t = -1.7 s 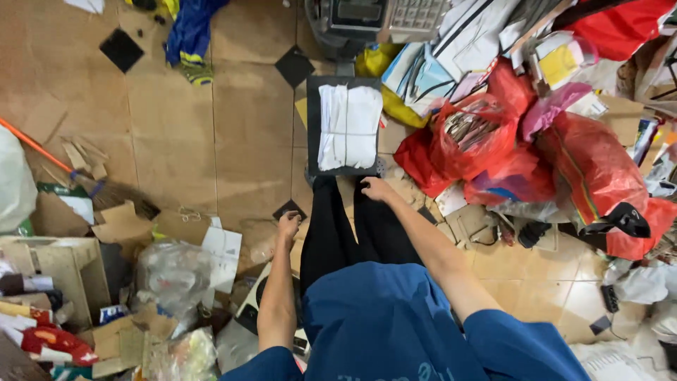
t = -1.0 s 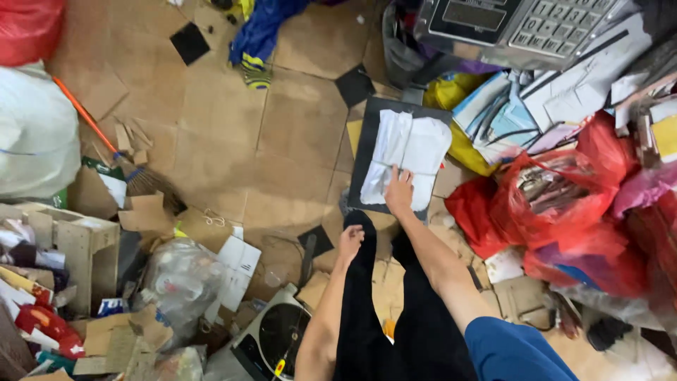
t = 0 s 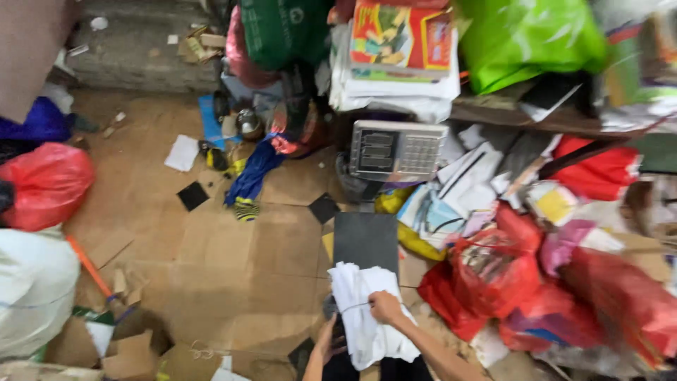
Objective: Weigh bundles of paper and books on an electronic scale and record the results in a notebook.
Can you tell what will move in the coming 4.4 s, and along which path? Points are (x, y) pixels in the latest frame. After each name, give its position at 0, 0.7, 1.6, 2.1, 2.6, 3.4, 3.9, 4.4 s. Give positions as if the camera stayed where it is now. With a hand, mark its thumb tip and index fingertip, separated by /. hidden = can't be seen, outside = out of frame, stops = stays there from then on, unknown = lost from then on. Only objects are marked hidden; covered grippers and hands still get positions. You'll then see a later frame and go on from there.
tied bundle of white paper: (370, 312) (365, 238) (430, 269) (461, 233) (437, 96) (397, 39) (358, 39) (358, 39)
left hand: (336, 314)/(341, 317) (349, 314)/(354, 293) (398, 244)/(400, 253) (435, 240)/(413, 213) (358, 114)/(370, 114) (388, 208)/(390, 202) (397, 241)/(398, 241) (458, 228)/(459, 225)
right hand: (373, 304)/(369, 302) (378, 270)/(388, 271) (455, 280)/(438, 266) (486, 244)/(474, 229) (457, 133)/(442, 130) (406, 70)/(400, 84) (522, 197)/(521, 194) (672, 26)/outside

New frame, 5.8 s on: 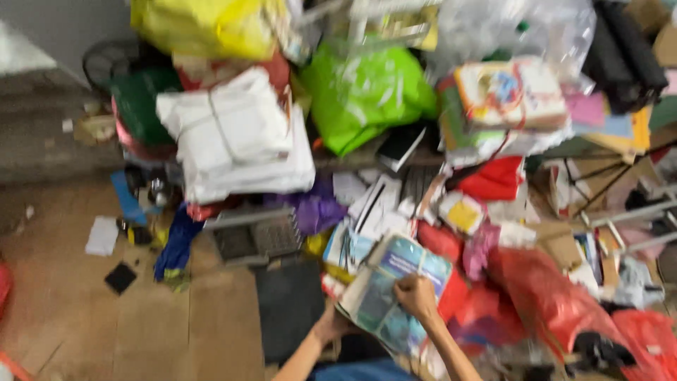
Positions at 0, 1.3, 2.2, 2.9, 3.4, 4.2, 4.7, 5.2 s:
tied bundle of books with blue cover: (397, 291) (276, 346) (270, 275) (287, 266) (293, 277) (278, 257) stops
black-covered notebook: (401, 146) (401, 146) (401, 146) (401, 146) (401, 146) (394, 82) (321, 197) (147, 326)
left hand: (337, 294)/(363, 296) (229, 373)/(248, 359) (245, 324)/(256, 317) (239, 340)/(242, 347) (276, 284)/(269, 295) (296, 285)/(293, 296) (309, 245)/(310, 244) (249, 294)/(219, 286)
right hand: (395, 285)/(401, 289) (274, 341)/(281, 341) (269, 290)/(276, 288) (291, 320)/(292, 316) (299, 292)/(305, 292) (388, 105)/(393, 111) (346, 218)/(349, 211) (231, 326)/(236, 309)

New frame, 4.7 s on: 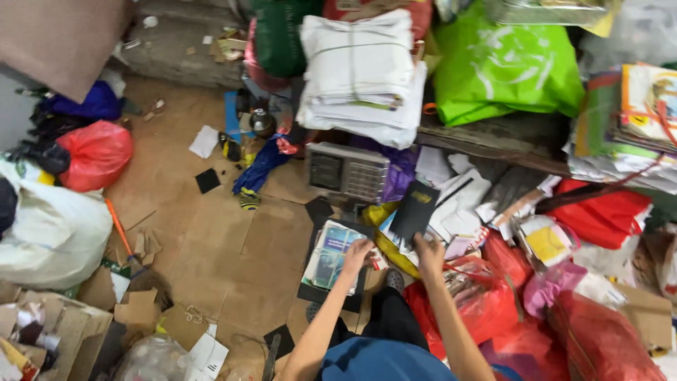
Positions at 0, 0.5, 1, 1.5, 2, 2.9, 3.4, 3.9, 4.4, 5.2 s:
black-covered notebook: (414, 212) (261, 262) (245, 245) (264, 247) (247, 216) (274, 207) stops
left hand: (370, 245)/(370, 243) (303, 268)/(278, 248) (268, 256)/(270, 237) (277, 256)/(279, 236) (271, 222)/(277, 210) (293, 213)/(294, 208) stops
right hand: (417, 235)/(422, 229) (281, 292)/(290, 278) (276, 277)/(285, 260) (306, 250)/(310, 238) (300, 211)/(313, 194) (329, 184)/(337, 149) (329, 185)/(343, 149) (334, 179)/(346, 143) (330, 182)/(344, 149) (329, 187)/(339, 151)

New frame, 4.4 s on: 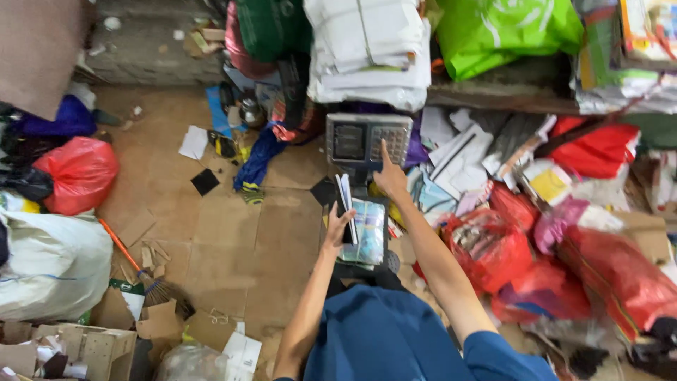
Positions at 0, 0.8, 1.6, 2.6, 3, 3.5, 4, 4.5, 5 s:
black-covered notebook: (346, 208) (344, 209) (335, 217) (337, 217) (337, 216) (334, 215) (336, 209) (338, 213) (328, 217)
left hand: (354, 211)/(350, 202) (353, 212)/(350, 203) (344, 218)/(341, 200) (346, 220)/(342, 207) (347, 218)/(342, 211) (343, 216)/(340, 207) (346, 213)/(342, 202) (345, 215)/(343, 208) (321, 208)/(335, 214)
right hand: (376, 174)/(386, 139) (377, 180)/(382, 142) (380, 172)/(390, 140) (363, 176)/(369, 141) (365, 179)/(369, 143) (374, 176)/(379, 140) (371, 176)/(376, 140) (372, 176)/(373, 140) (368, 174)/(370, 140)

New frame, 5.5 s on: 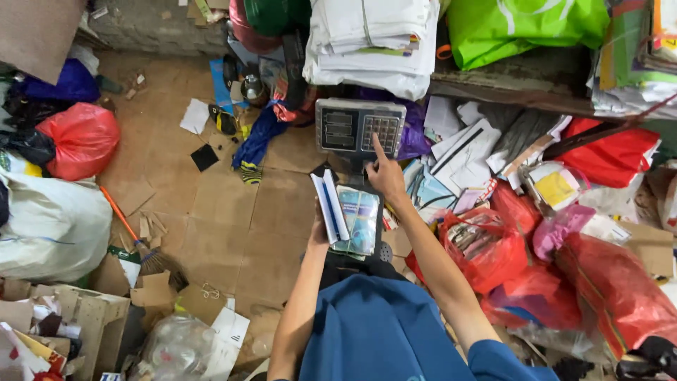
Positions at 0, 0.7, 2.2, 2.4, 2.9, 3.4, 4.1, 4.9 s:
black-covered notebook: (331, 206) (332, 200) stops
left hand: (314, 197)/(335, 196) (321, 187)/(336, 189) (322, 188)/(337, 191) (323, 187)/(338, 189) stops

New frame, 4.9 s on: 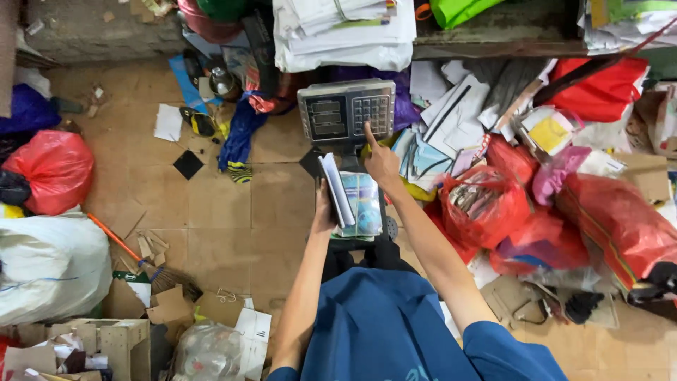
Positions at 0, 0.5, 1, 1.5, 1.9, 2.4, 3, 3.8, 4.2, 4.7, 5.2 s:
black-covered notebook: (336, 190) (337, 191) (339, 194) (344, 190) (342, 195) (338, 202) (346, 163) (366, 145) (359, 131) (372, 119) (383, 113)
blue pen: hidden hidden hidden hidden (342, 198) (340, 199) (332, 156) (364, 169) (379, 168) (347, 144) (386, 181)
left hand: (324, 179)/(342, 177) (324, 179)/(341, 177) (327, 181)/(343, 179) (331, 179)/(348, 178) (330, 182)/(346, 185) (326, 196)/(344, 193) (317, 186)/(348, 171) (334, 171)/(356, 148) (321, 153)/(345, 131) (343, 143)/(350, 130) (334, 123)/(351, 111)
right hand: (371, 154)/(367, 121) (372, 150)/(373, 116) (373, 144)/(376, 108) (368, 150)/(366, 116) (368, 148)/(372, 111) (364, 151)/(373, 114) (330, 191)/(335, 169) (375, 164)/(366, 147) (374, 156)/(353, 139) (339, 138)/(332, 118) (349, 162)/(354, 159)

